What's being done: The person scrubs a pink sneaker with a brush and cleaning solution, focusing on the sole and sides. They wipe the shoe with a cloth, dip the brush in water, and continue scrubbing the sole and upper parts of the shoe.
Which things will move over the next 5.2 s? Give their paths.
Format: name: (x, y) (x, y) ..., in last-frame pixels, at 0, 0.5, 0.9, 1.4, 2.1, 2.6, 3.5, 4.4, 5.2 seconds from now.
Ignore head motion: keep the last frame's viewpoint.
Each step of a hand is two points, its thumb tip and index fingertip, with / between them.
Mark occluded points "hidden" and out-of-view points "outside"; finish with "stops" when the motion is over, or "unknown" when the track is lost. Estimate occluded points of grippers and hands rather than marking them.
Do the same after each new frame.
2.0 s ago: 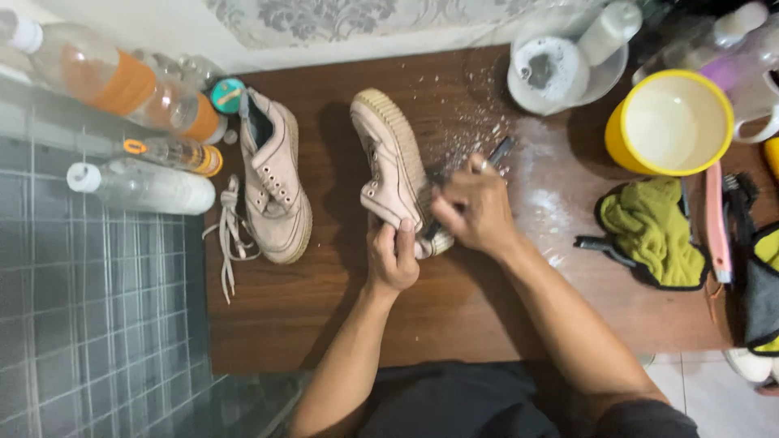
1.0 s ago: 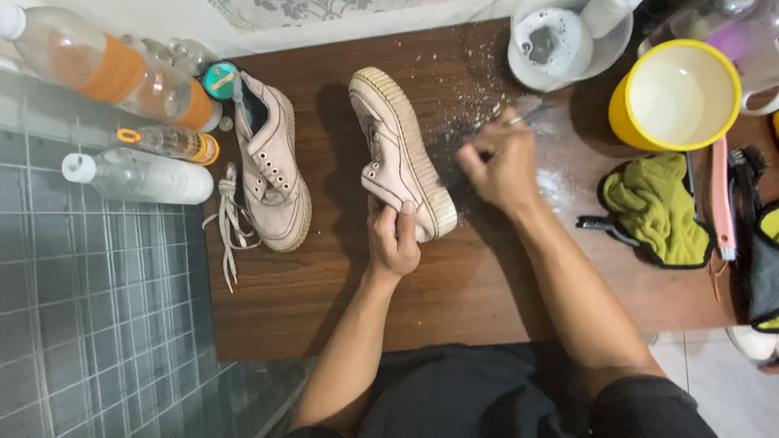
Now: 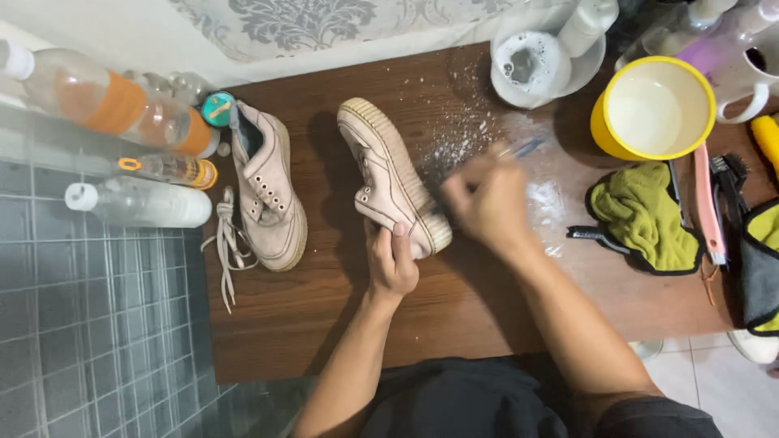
pink sneaker: (391, 176) (392, 176) (391, 175) (391, 178) (391, 174) (390, 176) (391, 179) (412, 203) (408, 202)
slim black scrubbing brush: (489, 170) (511, 156) (486, 179) (517, 161) (497, 191) (523, 175) (575, 35) (494, 191) (477, 211)
left hand: (398, 225)/(405, 212) (397, 227)/(403, 211) (396, 222)/(401, 206) (397, 225)/(405, 207) (397, 225)/(403, 204) (397, 226)/(405, 202) (395, 210)/(403, 203) (415, 236)/(400, 200) (421, 228)/(424, 223)
right hand: (453, 179)/(455, 191) (478, 156)/(486, 173) (454, 179)/(460, 200) (483, 159)/(492, 181) (465, 190)/(475, 212) (489, 170)/(501, 195) (580, 45)/(579, 38) (462, 193)/(478, 214) (440, 221)/(462, 241)

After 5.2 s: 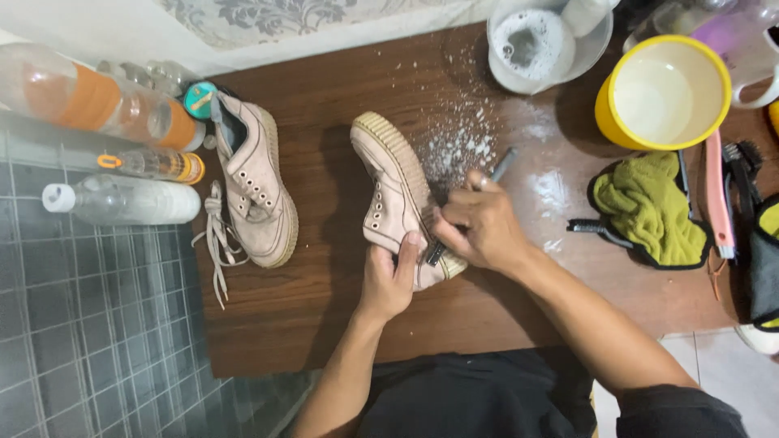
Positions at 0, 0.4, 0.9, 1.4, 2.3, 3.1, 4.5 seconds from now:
pink sneaker: (399, 197) (405, 199) (404, 197) (413, 202) (415, 209) stops
slim black scrubbing brush: (472, 204) (504, 154) (482, 187) (496, 177) (489, 198) (482, 175) (501, 155)
left hand: (412, 225)/(416, 218) (412, 221)/(418, 224) (407, 227)/(417, 236) (417, 230)/(424, 259) (425, 243)/(434, 262) stops
right hand: (434, 215)/(457, 236) (461, 163)/(476, 179) (444, 192)/(463, 210) (455, 186)/(470, 200) (448, 205)/(467, 221) (447, 184)/(463, 202) (459, 154)/(476, 177)

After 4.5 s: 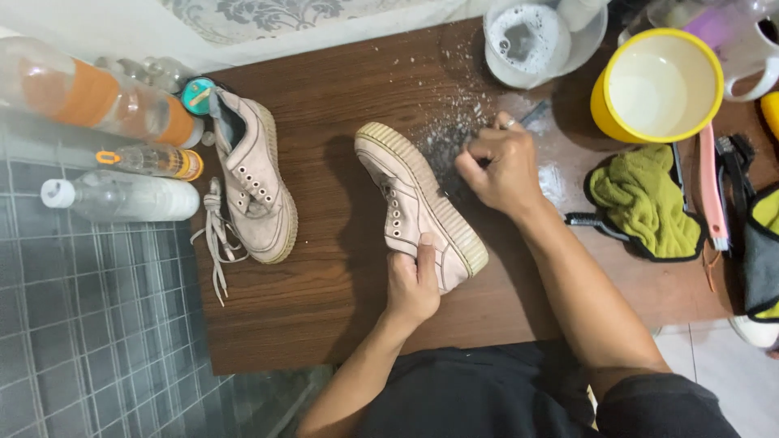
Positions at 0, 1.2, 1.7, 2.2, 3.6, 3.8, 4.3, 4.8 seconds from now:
slim black scrubbing brush: (497, 150) (480, 195) (502, 185) (534, 173) (520, 216) (554, 199) (558, 204) (523, 176)
left hand: (425, 242)/(434, 251) (420, 243)/(424, 228) (422, 247)/(424, 238) (419, 236)/(424, 224) (420, 242)/(423, 231) (424, 234)/(431, 224) (419, 234)/(420, 217) (413, 230)/(416, 216)
right hand: (456, 150)/(473, 172) (440, 203)/(459, 222) (464, 188)/(478, 211) (494, 168)/(507, 196) (486, 217)/(503, 242) (518, 192)/(531, 220) (520, 197)/(536, 226) (483, 178)/(497, 201)

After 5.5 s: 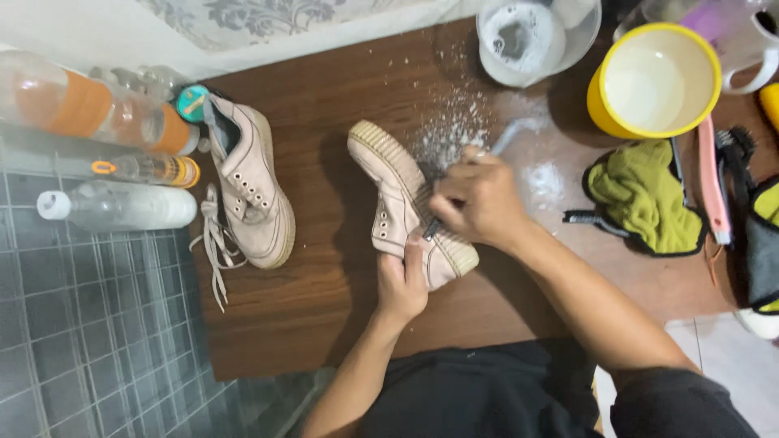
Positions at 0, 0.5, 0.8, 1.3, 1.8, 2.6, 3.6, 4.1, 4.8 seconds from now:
pink sneaker: (404, 203) (411, 203) (411, 198) (413, 197) (411, 196) (384, 206) (370, 196) (374, 194) (365, 186)
slim black scrubbing brush: (470, 185) (501, 138) (495, 138) (509, 136) (502, 167) (684, 226) (489, 285) (481, 274) (476, 272)
green microfiber cloth: (644, 197) (644, 197) (644, 197) (644, 197) (644, 197) (640, 185) (463, 267) (438, 258) (431, 270)
left hand: (411, 232)/(419, 218) (412, 233)/(404, 204) (414, 233)/(412, 210) (412, 230)/(408, 204) (415, 237)/(413, 216) (363, 231)/(356, 207) (386, 253)/(369, 215) (402, 274)/(388, 237) (390, 259)/(395, 247)
right hand: (427, 196)/(452, 210) (459, 150)/(479, 169) (449, 145)/(468, 167) (468, 144)/(488, 165) (469, 181)/(490, 199) (634, 213)/(678, 180) (454, 285)/(474, 267) (442, 278)/(438, 252) (429, 275)/(432, 262)

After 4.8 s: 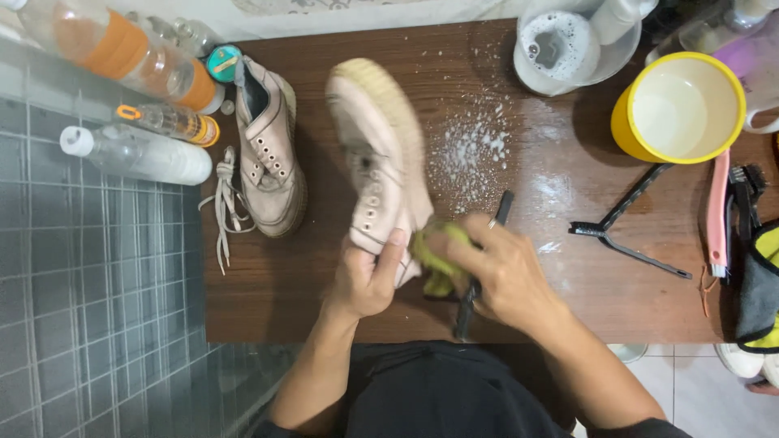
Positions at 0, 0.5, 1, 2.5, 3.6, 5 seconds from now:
pink sneaker: (386, 168) (347, 158) (372, 183) (381, 160) (401, 183) (406, 186)
slim black scrubbing brush: (483, 265) (513, 282) (684, 278) (602, 37) (497, 153) (471, 169)
green microfiber cloth: (443, 255) (453, 282) (626, 253) (583, 235) stops
left hand: (400, 242)/(406, 231) (344, 190)/(359, 167) (357, 187)/(354, 181) (408, 197)/(381, 172) (389, 195)/(373, 188) (404, 206)/(391, 169)
right hand: (437, 262)/(441, 251) (473, 281)/(474, 277) (670, 236)/(687, 230) (611, 47)/(591, 41) (458, 177)/(471, 168) (442, 200)/(445, 193)

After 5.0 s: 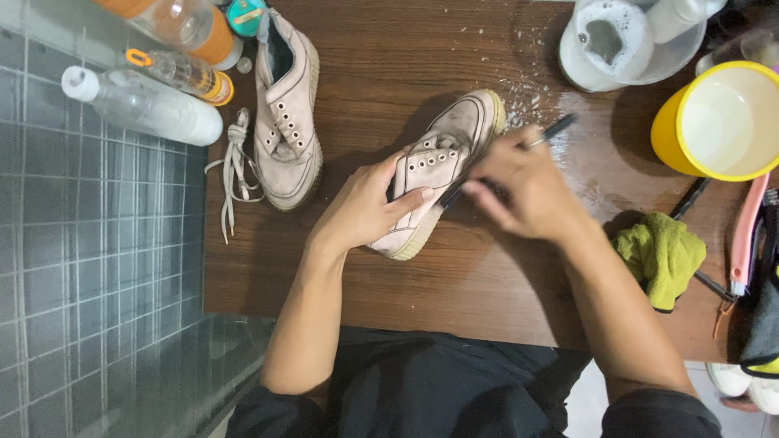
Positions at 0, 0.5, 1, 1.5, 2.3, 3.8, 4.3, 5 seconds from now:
pink sneaker: (435, 172) (438, 173) (435, 169) (433, 169) (426, 167) (422, 165) (423, 176) (421, 182)
slim black scrubbing brush: (505, 161) (497, 193) (490, 185) (572, 128) (567, 68) (520, 118) (489, 171) (542, 142)
left hand: (432, 193)/(419, 152) (434, 195)/(416, 149) (425, 193)/(418, 155) (425, 189)/(418, 162) (416, 185)/(416, 164) (417, 184)/(412, 165) (417, 199)/(408, 181) (416, 205)/(403, 184)
right hand: (469, 190)/(472, 183) (452, 226)/(460, 222) (452, 209)/(457, 209) (516, 147)/(522, 140) (526, 86)/(528, 102) (475, 117)/(493, 146) (451, 173)/(465, 197) (505, 139)/(514, 161)

